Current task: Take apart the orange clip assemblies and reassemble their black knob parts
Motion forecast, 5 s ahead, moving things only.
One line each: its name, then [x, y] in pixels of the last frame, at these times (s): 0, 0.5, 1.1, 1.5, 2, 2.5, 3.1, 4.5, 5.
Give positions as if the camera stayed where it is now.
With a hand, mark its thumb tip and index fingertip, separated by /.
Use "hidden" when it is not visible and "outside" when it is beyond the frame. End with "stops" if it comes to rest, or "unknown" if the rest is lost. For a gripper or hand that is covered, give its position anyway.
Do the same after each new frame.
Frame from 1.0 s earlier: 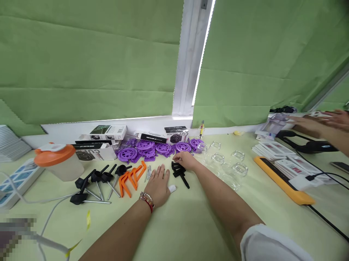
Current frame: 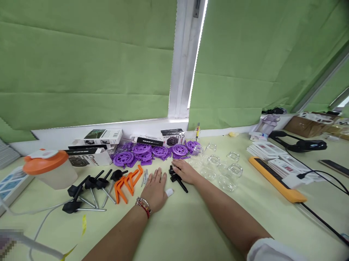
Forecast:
left hand: [172, 189]/[166, 174] [172, 189]/[166, 174] [172, 189]/[167, 173] [177, 195]/[179, 179] [178, 195]/[178, 177] stops
right hand: [174, 167]/[171, 163] [175, 164]/[168, 166] [178, 167]/[171, 166] [177, 167]/[171, 165] [180, 191]/[180, 164] [181, 180]/[182, 176] [172, 163]/[170, 164] [176, 165]/[174, 166] [180, 165]/[177, 165]

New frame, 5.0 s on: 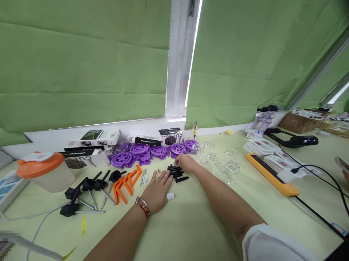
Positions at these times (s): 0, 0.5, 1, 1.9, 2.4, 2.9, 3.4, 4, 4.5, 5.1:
right hand: [179, 164]/[175, 164] [174, 163]/[172, 162] [185, 162]/[179, 159] [163, 199]/[160, 187] [169, 196]/[159, 185] [165, 185]/[156, 178] [160, 176]/[158, 178] [162, 175]/[161, 180] stops

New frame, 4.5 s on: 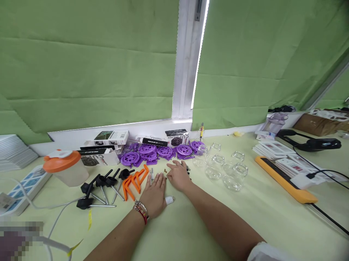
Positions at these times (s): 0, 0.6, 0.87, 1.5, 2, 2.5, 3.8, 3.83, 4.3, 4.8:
left hand: [173, 196]/[167, 178] [173, 188]/[168, 173] [173, 188]/[167, 174] [173, 187]/[167, 175] [175, 193]/[168, 176] [175, 193]/[167, 176] [173, 193]/[168, 176] [173, 193]/[168, 176] [172, 193]/[167, 178] [170, 189]/[166, 174]

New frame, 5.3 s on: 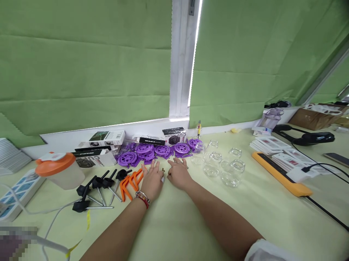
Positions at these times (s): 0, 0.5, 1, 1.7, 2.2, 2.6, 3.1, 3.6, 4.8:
bunch of orange clips: [129, 184] [129, 184] [129, 184] [129, 184] [129, 184] [129, 184] [129, 184] [129, 184] [138, 169]
pile of black knobs with metal rods: [94, 191] [94, 191] [94, 191] [94, 191] [94, 191] [95, 186] [99, 181] [95, 183] [95, 183]
left hand: [162, 177]/[162, 179] [155, 173]/[157, 174] [160, 194]/[163, 191] [144, 196]/[137, 180] [126, 197]/[118, 180] [107, 199]/[101, 183] [108, 192]/[106, 175] [128, 187]/[128, 188] [138, 172]/[137, 177]
right hand: [168, 177]/[169, 177] [170, 171]/[170, 174] [167, 174]/[166, 174] [163, 216]/[158, 203] [164, 217]/[158, 204] [164, 218]/[158, 204] [164, 218]/[158, 204] [164, 211]/[162, 209] [158, 195]/[159, 196]

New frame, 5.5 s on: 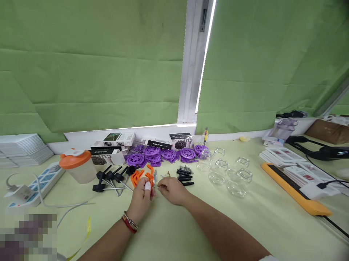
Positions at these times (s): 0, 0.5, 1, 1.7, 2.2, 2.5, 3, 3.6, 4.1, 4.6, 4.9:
black knob with metal rod: [131, 170] [131, 170] [131, 170] [131, 170] [131, 170] [131, 170] [131, 171] [150, 196] stops
bunch of orange clips: [142, 178] [134, 178] [135, 176] [137, 174] [139, 179] stops
left hand: [150, 182]/[152, 184] [129, 172]/[131, 173] unknown
right hand: [160, 188]/[158, 189] [148, 172]/[154, 171] [153, 169]/[155, 170] [157, 177]/[156, 178] [167, 173]/[165, 173] [175, 172]/[171, 174] [169, 174]/[168, 178] [172, 189]/[169, 192] [174, 180]/[170, 181] [172, 181]/[171, 182] [174, 184]/[171, 186]

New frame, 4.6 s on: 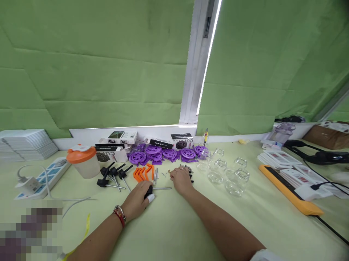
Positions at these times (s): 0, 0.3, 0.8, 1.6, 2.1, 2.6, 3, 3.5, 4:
right hand: [173, 178]/[171, 180] [175, 181]/[172, 183] [181, 185]/[177, 187] [177, 181]/[178, 182] [177, 181]/[177, 181] [176, 182]/[177, 182] [177, 181]/[177, 183] stops

